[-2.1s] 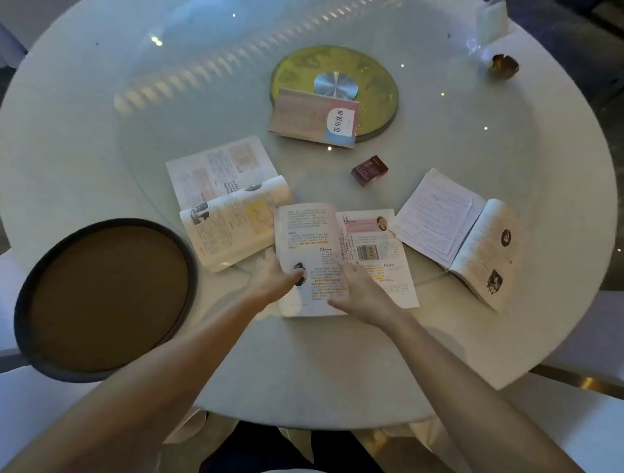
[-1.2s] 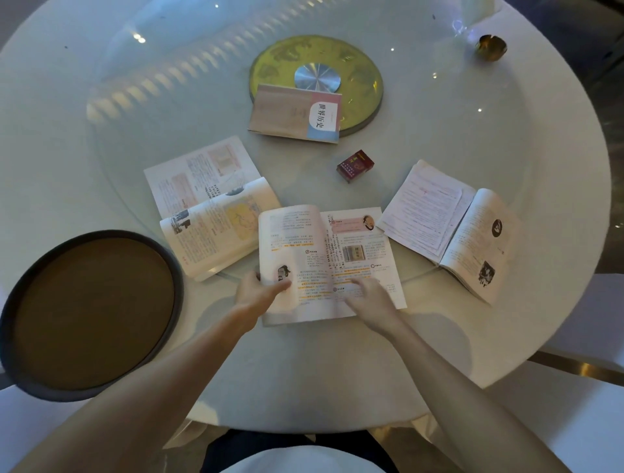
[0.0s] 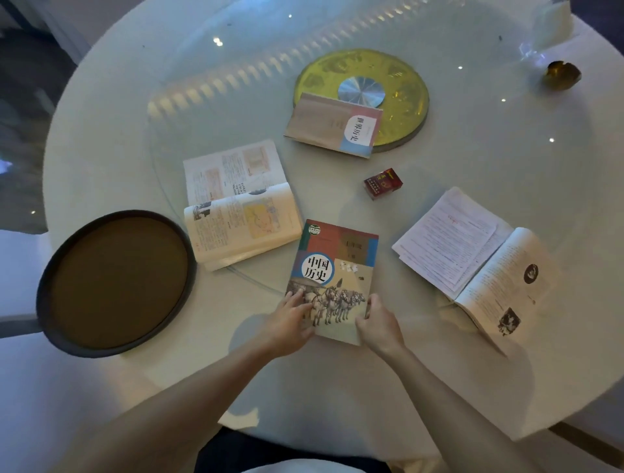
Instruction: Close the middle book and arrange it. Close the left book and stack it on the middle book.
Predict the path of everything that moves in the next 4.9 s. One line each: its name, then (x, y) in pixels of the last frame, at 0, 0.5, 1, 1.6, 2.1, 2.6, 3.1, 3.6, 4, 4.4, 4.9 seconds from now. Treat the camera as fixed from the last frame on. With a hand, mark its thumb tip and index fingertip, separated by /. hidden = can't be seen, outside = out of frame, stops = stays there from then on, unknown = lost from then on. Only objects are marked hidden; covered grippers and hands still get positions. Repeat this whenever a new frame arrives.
Chinese history textbook with yellow cover: (241, 203) (241, 203) (237, 202) (233, 208) (232, 195) (240, 198) (252, 210) (250, 204) (277, 192) (327, 259) (330, 284)
left hand: (315, 325)/(311, 301) (227, 245)/(221, 235) (194, 221)/(198, 233) (178, 213)/(184, 219) (179, 193)/(177, 201) (199, 216)/(185, 208) (209, 199)/(190, 183) (221, 195)/(222, 192) (248, 185)/(255, 178) (295, 253)/(296, 251) (291, 281)/(288, 270)
right hand: (361, 317)/(363, 311) (326, 257)/(351, 234) (280, 204)/(290, 206) (278, 198)/(281, 196) (263, 165)/(269, 175) (244, 175)/(246, 157) (257, 209)/(288, 202) (268, 215)/(276, 217) (293, 214)/(290, 217) (349, 277)/(345, 275) (359, 298)/(365, 302)

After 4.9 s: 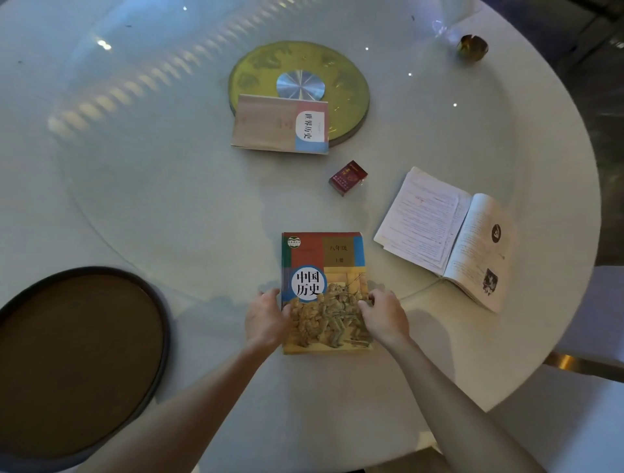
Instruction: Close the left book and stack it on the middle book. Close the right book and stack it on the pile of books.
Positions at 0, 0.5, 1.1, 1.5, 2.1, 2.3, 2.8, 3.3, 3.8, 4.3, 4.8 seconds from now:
Chinese history textbook with yellow cover: (326, 292) (309, 281) (298, 276) stops
world history textbook with warship cover: (449, 237) (449, 237) (449, 237) (448, 237) (444, 240) (446, 240) (454, 237) (431, 236) (433, 236) (416, 236) (367, 225)
left hand: (289, 302)/(281, 290) (269, 295)/(271, 285) (379, 265)/(366, 253) (417, 247)/(397, 229) (406, 243)/(381, 237) (407, 247)/(390, 244) (413, 259)/(405, 236) (411, 229)/(413, 250) (426, 247)/(425, 244) (418, 253)/(406, 268) (329, 192)/(306, 227)
right hand: (361, 300)/(367, 302) (344, 290)/(347, 301) (434, 283)/(435, 287) (500, 288)/(499, 292) (499, 286)/(499, 287) (494, 281)/(495, 282) (512, 263)/(512, 256) (425, 261)/(419, 264) (450, 271)/(438, 298) (453, 257)/(460, 240) (428, 222)/(418, 200)

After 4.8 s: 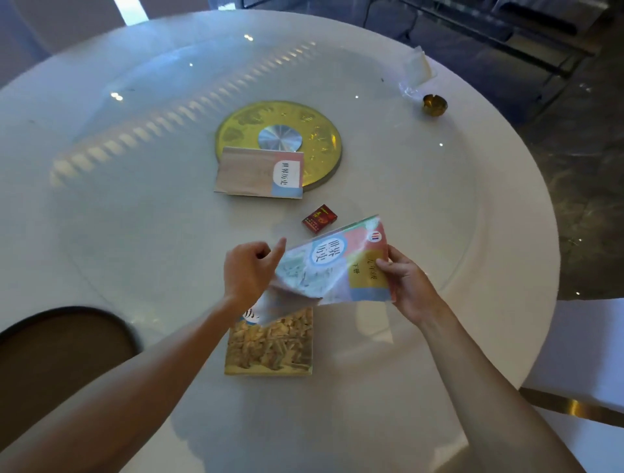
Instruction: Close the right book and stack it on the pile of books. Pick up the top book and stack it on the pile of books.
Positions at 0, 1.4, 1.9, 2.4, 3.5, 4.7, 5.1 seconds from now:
world history textbook with warship cover: (327, 265) (273, 323) (268, 321) (267, 312) (274, 301) stops
tan, pink and blue world history book: (259, 173) (259, 173) (259, 173) (259, 173) (254, 175) (159, 305) (159, 313)
left hand: (282, 238)/(263, 270) (235, 321)/(228, 307) (231, 315)/(237, 313) (228, 291)/(227, 295) (215, 191)/(211, 194) (118, 305)/(97, 305) (115, 313)/(123, 309)
right hand: (374, 263)/(366, 243) (307, 316)/(303, 320) (302, 309)/(292, 307) (302, 286)/(300, 293) (279, 188)/(288, 187) (184, 287)/(194, 279) (181, 311)/(189, 310)

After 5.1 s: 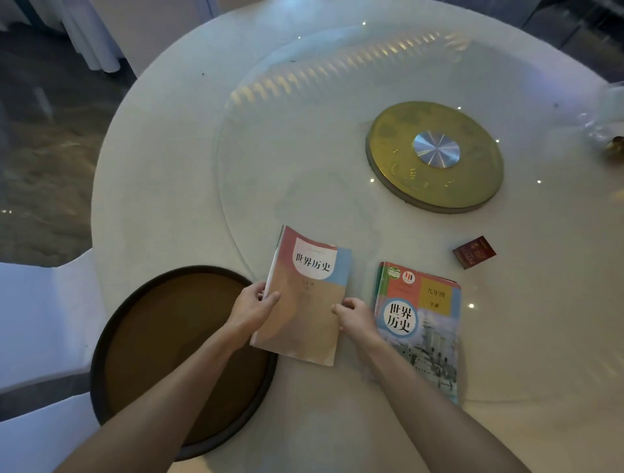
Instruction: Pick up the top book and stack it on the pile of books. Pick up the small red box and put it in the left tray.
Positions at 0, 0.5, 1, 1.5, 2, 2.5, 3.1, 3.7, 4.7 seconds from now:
tan, pink and blue world history book: (304, 297) (359, 273) (422, 326) (422, 334) (421, 333) (422, 334) (423, 314) stops
small red box: (474, 252) (474, 252) (474, 252) (474, 252) (474, 252) (474, 252) (474, 252) (474, 252) (370, 244)
left hand: (280, 289)/(282, 285) (341, 262)/(345, 257) (388, 318)/(387, 317) (378, 335)/(380, 334) (375, 339)/(382, 336) (373, 340)/(377, 352) (380, 321)/(378, 318) (468, 241)/(455, 232) (364, 250)/(357, 246)
right hand: (332, 306)/(333, 305) (386, 295)/(379, 290) (450, 342)/(446, 343) (455, 355)/(449, 350) (456, 353)/(455, 363) (457, 364)/(461, 374) (456, 332)/(463, 347) (486, 268)/(482, 267) (382, 257)/(379, 242)

